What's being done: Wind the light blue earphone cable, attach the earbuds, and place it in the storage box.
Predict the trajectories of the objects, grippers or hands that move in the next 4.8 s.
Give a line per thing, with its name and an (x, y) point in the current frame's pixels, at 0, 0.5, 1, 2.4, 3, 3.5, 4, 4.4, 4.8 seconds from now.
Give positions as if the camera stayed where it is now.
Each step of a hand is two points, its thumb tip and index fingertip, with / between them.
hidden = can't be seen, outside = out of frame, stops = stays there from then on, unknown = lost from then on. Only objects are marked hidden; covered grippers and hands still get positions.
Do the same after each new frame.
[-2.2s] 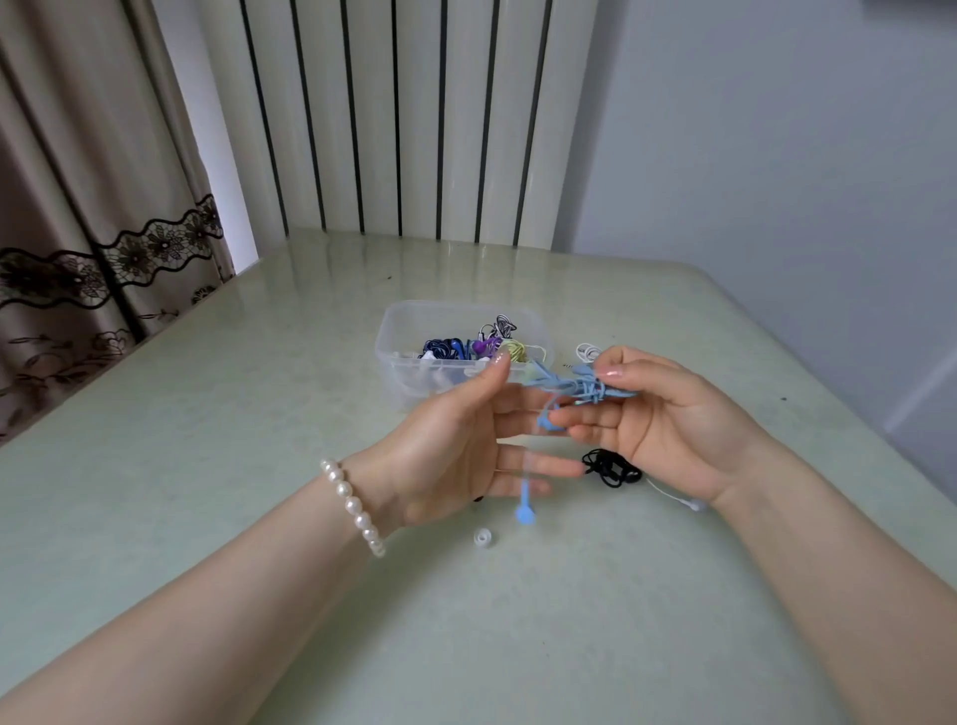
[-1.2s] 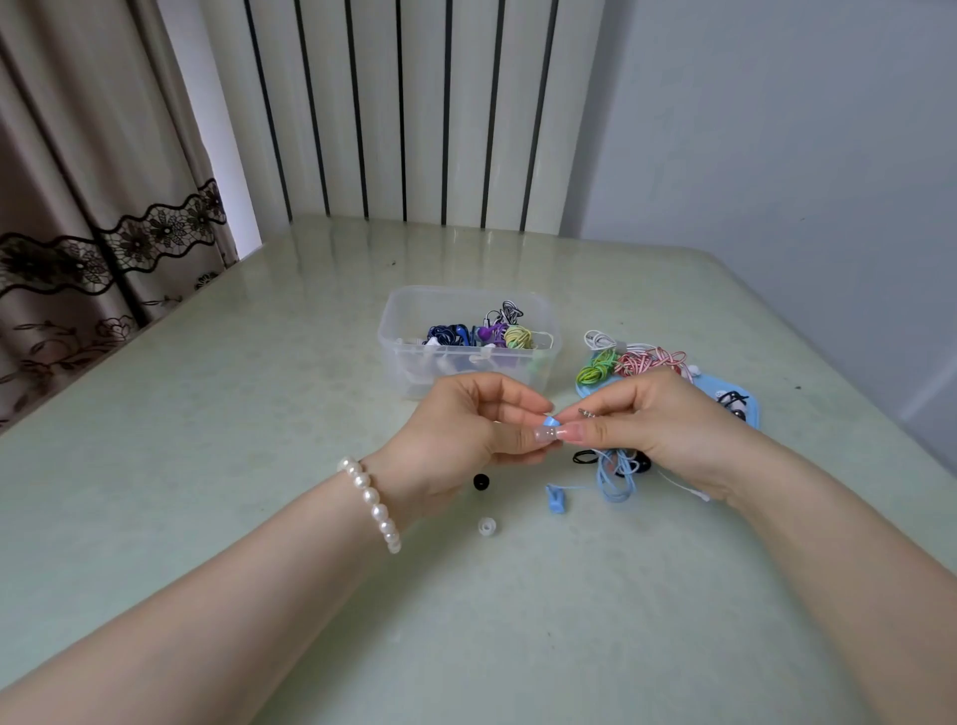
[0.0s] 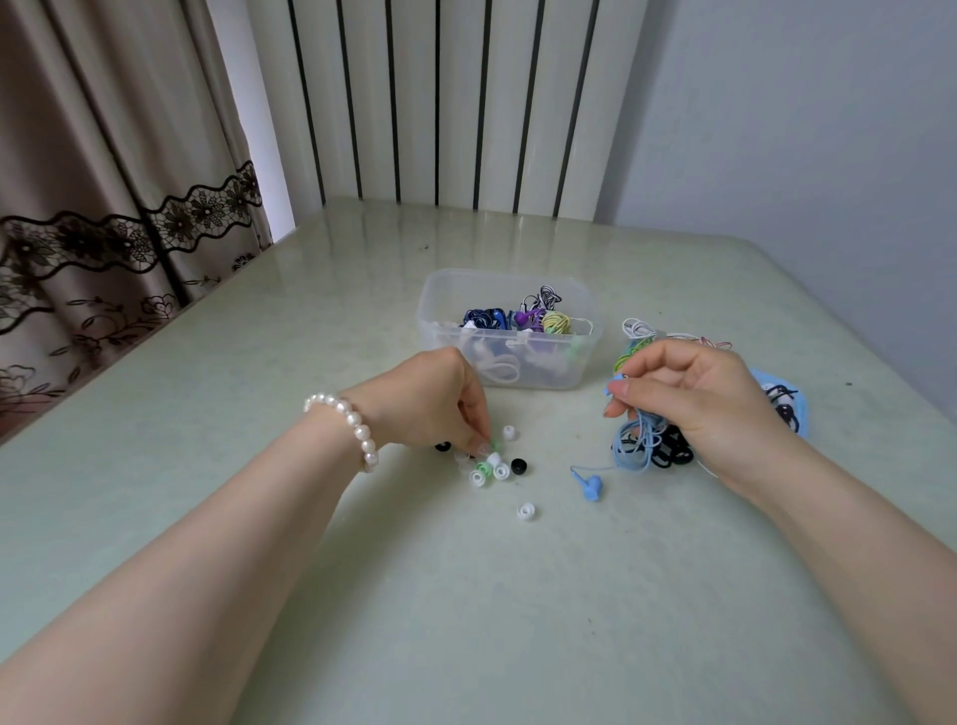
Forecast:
light blue earphones: (632, 442) (608, 455) (608, 440) (612, 437) (608, 439) (609, 440) (600, 437) (598, 435) (616, 425)
clear ear tip: (492, 445) (520, 417) (552, 384) (576, 393) (575, 395) (579, 397) (580, 390) (582, 378) (590, 372)
left hand: (491, 451)/(493, 444) (494, 437)/(488, 441) (552, 392)/(545, 394) (571, 403)/(578, 393) (571, 401)/(578, 395) (570, 409)/(580, 394) (571, 406)/(583, 384) (573, 395)/(585, 373) (575, 388)/(581, 366)
right hand: (606, 386)/(616, 382) (582, 410)/(592, 401) (592, 398)/(591, 394) (592, 391)/(588, 381) (588, 394)/(590, 387) (590, 396)/(594, 394) (586, 390)/(594, 388) (583, 383)/(594, 373) (598, 376)/(596, 361)

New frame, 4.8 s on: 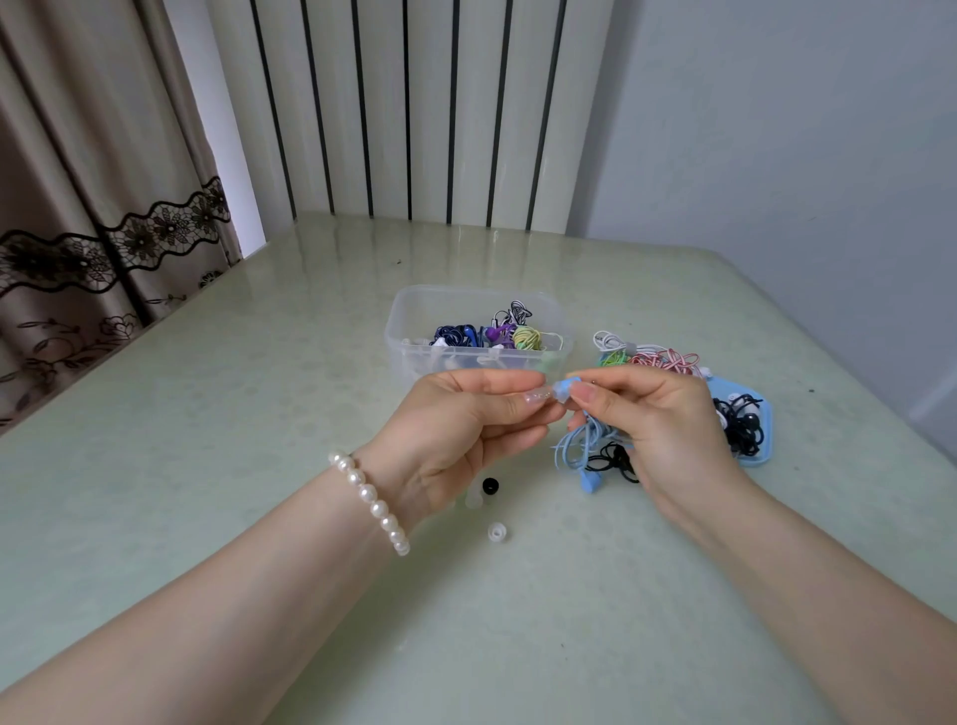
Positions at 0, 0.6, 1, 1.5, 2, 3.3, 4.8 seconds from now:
light blue earphones: (585, 442) (611, 449) (621, 443) (584, 437) (582, 445) (624, 397) (578, 487)
clear ear tip: (556, 390) (561, 398) (564, 393) (557, 391) (551, 388) (604, 340) hidden
left hand: (544, 406)/(549, 383) (555, 409)/(554, 400) (552, 399)/(568, 388) (558, 400)/(560, 381) (541, 384)/(543, 373) (584, 492)/(564, 409) (523, 398)/(523, 409)
right hand: (566, 393)/(563, 379) (569, 400)/(550, 408) (575, 395)/(558, 401) (570, 393)/(552, 393) (572, 397)/(560, 398) (625, 347)/(598, 344) (569, 436)/(583, 456)

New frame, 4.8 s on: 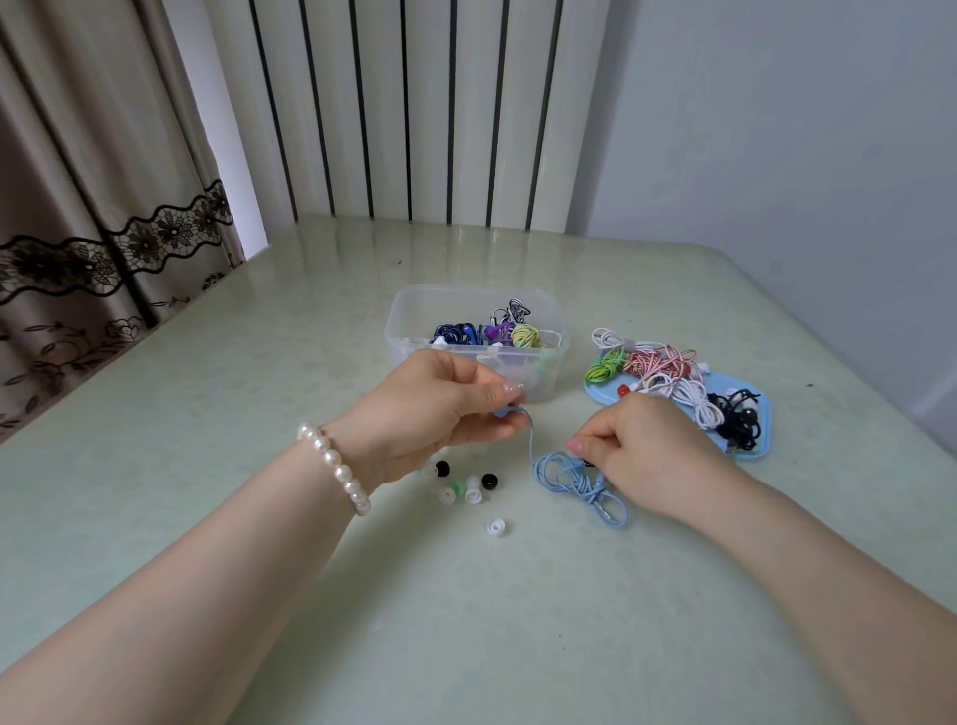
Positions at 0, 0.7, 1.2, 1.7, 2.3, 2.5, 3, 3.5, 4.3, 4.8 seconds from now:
light blue earphones: (576, 481) (575, 471) (578, 478) (578, 479) (579, 476) (588, 475) (555, 479) (571, 474) stops
clear ear tip: hidden hidden (431, 486) (432, 485) (452, 442) (508, 401) (516, 402) (531, 397) stops
left hand: (520, 394)/(520, 404) (516, 345)/(550, 388) (474, 403)/(475, 405) (440, 484)/(453, 476) (454, 444)/(460, 434) (506, 410)/(502, 396) (512, 411)/(517, 398) (517, 413)/(533, 393) (523, 410)/(525, 398) (527, 406)/(531, 399)
right hand: (567, 432)/(581, 451) (539, 420)/(525, 380) (543, 419)/(537, 405) (533, 430)/(531, 411) (544, 415)/(535, 401) (555, 403)/(544, 386) (515, 421)/(508, 408) (544, 401)/(542, 383) (548, 401)/(543, 386) (549, 405)/(545, 394)

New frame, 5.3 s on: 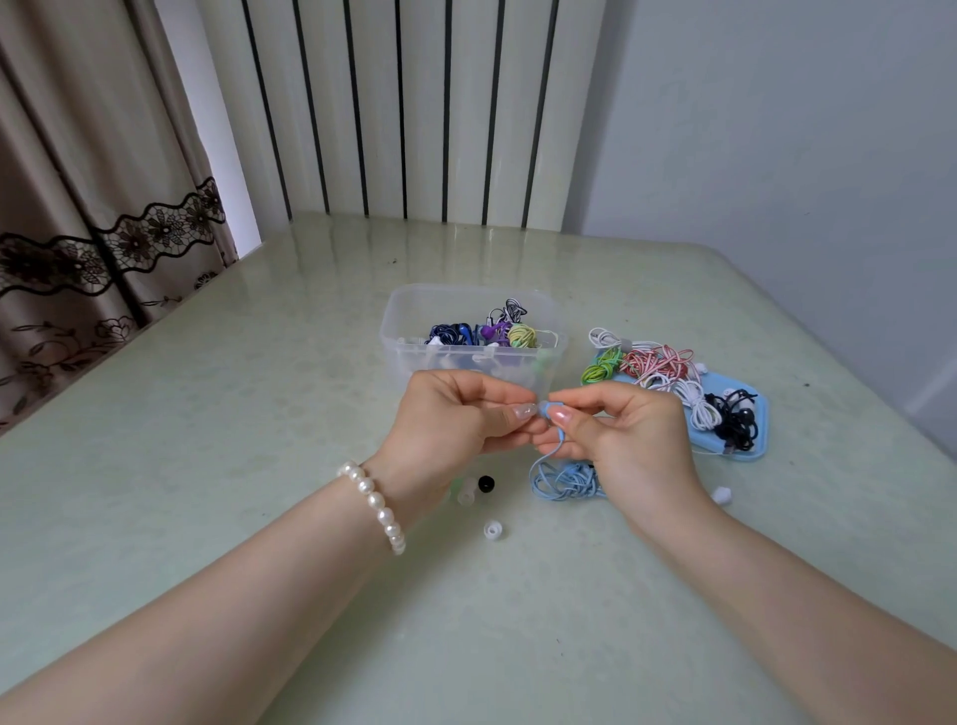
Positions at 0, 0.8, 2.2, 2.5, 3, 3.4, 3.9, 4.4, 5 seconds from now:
light blue earphones: (567, 478) (567, 475) (578, 475) (572, 480) (580, 474) (582, 475) (587, 471) (557, 357) (423, 299)
clear ear tip: (540, 408) (548, 403) (543, 395) (543, 400) (548, 383) (556, 388) (568, 374) (585, 181) (445, 184)
left hand: (528, 414)/(536, 408) (539, 413)/(546, 407) (541, 405)/(547, 389) (537, 407)/(545, 398) (541, 404)/(556, 379) (544, 414)/(560, 385) (529, 399)/(538, 383) (487, 392)/(501, 382) (470, 411)/(483, 407)
right hand: (547, 409)/(543, 401) (552, 401)/(554, 392) (549, 393)/(538, 388) (548, 400)/(538, 401) (562, 385)/(554, 379) (564, 387)/(560, 380) (585, 373)/(576, 366) (600, 186)/(591, 180) (448, 191)/(446, 190)

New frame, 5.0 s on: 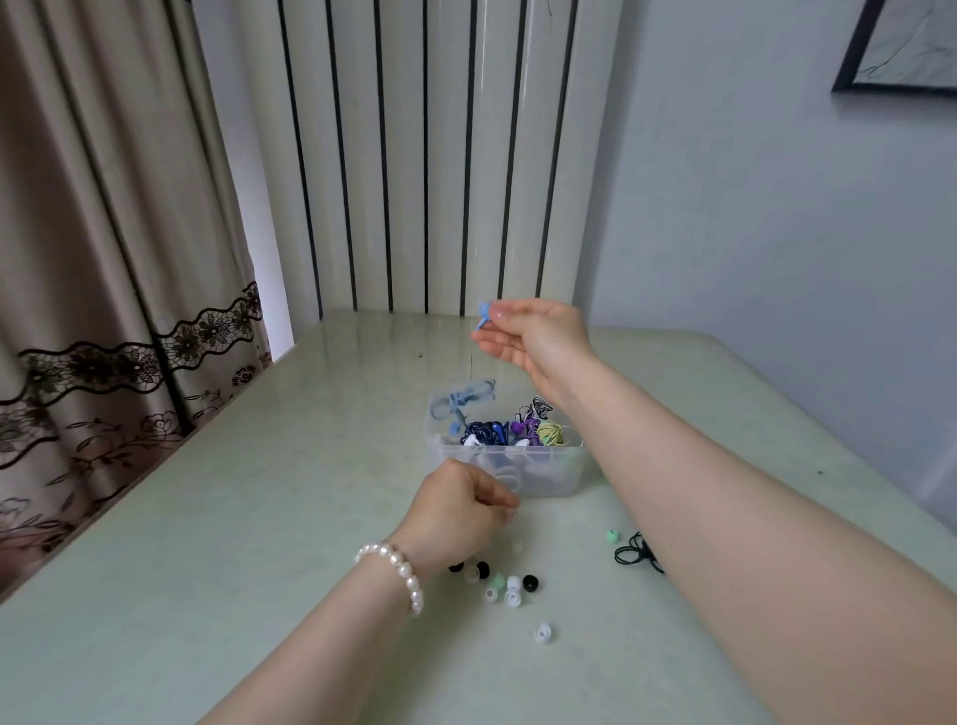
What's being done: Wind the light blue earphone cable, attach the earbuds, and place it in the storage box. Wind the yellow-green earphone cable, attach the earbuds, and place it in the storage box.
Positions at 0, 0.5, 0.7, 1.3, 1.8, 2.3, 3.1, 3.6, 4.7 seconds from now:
light blue earphones: (461, 401) (453, 421) stops
yellow-green earphones: (638, 462) (638, 462) (638, 462) (638, 462) (639, 454) (675, 418) (642, 451) (619, 494) (638, 540)
clear ear tip: (484, 308) (481, 405) hidden hidden hidden hidden hidden hidden hidden
left hand: (509, 507)/(521, 504) (512, 512)/(522, 510) (508, 513)/(522, 511) (525, 513)/(541, 490) (555, 523)/(571, 509) (599, 527)/(633, 512) (590, 491)/(604, 498) (572, 515)/(581, 515) (574, 522)/(571, 487)
right hand: (487, 314)/(485, 312) (483, 404)/(490, 406) (552, 425)/(550, 417) (649, 471)/(638, 467) (634, 452)/(616, 439) (680, 395)/(681, 399) (624, 416)/(618, 426) (590, 455)/(607, 456) (549, 502)/(555, 501)

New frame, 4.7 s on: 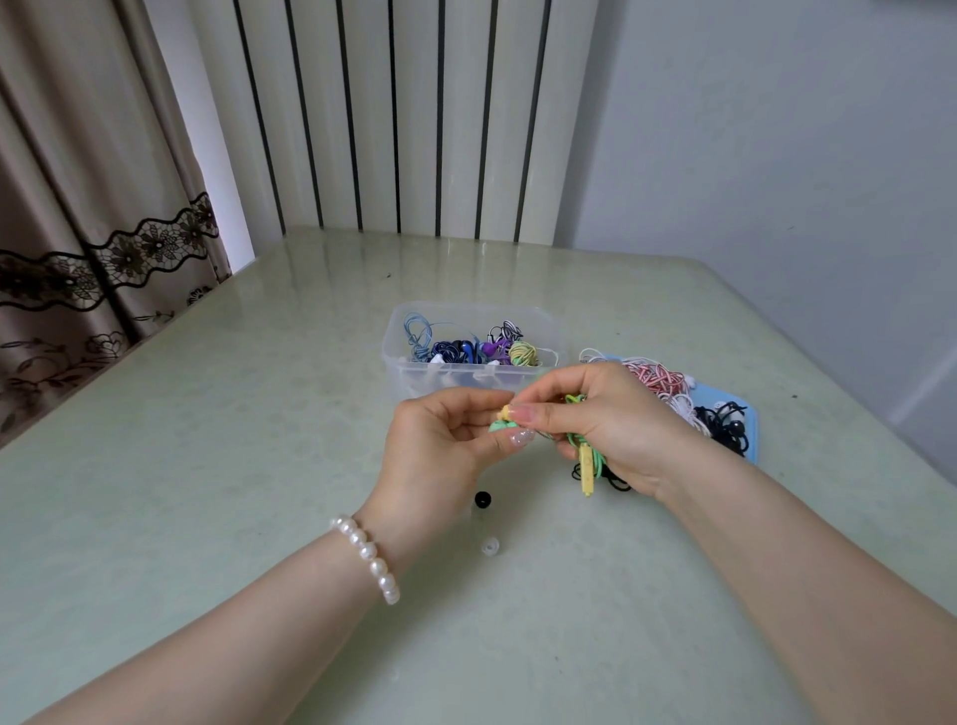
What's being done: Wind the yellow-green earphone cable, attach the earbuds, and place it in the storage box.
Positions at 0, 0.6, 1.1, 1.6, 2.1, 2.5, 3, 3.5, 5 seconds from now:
yellow-green earphones: (585, 448) (600, 442) (604, 442) (602, 447) (605, 451) (571, 436) (589, 445) (585, 459) (587, 460)
mint green ear tip: hidden (501, 413) (509, 414) (507, 418) (510, 423) (509, 416) (510, 400) (510, 406) (522, 408)
left hand: (528, 437)/(527, 401) (507, 424)/(507, 399) (504, 425)/(512, 412) (503, 425)/(508, 416) (503, 428)/(507, 419) (501, 428)/(507, 415) (505, 414)/(514, 401) (505, 423)/(523, 421) (515, 462)/(515, 449)
right hand: (502, 416)/(509, 416) (522, 407)/(521, 402) (525, 404)/(526, 398) (521, 411)/(519, 404) (523, 417)/(521, 411) (510, 409)/(510, 405) (522, 400)/(514, 398) (520, 410)/(508, 413) (529, 412)/(532, 410)

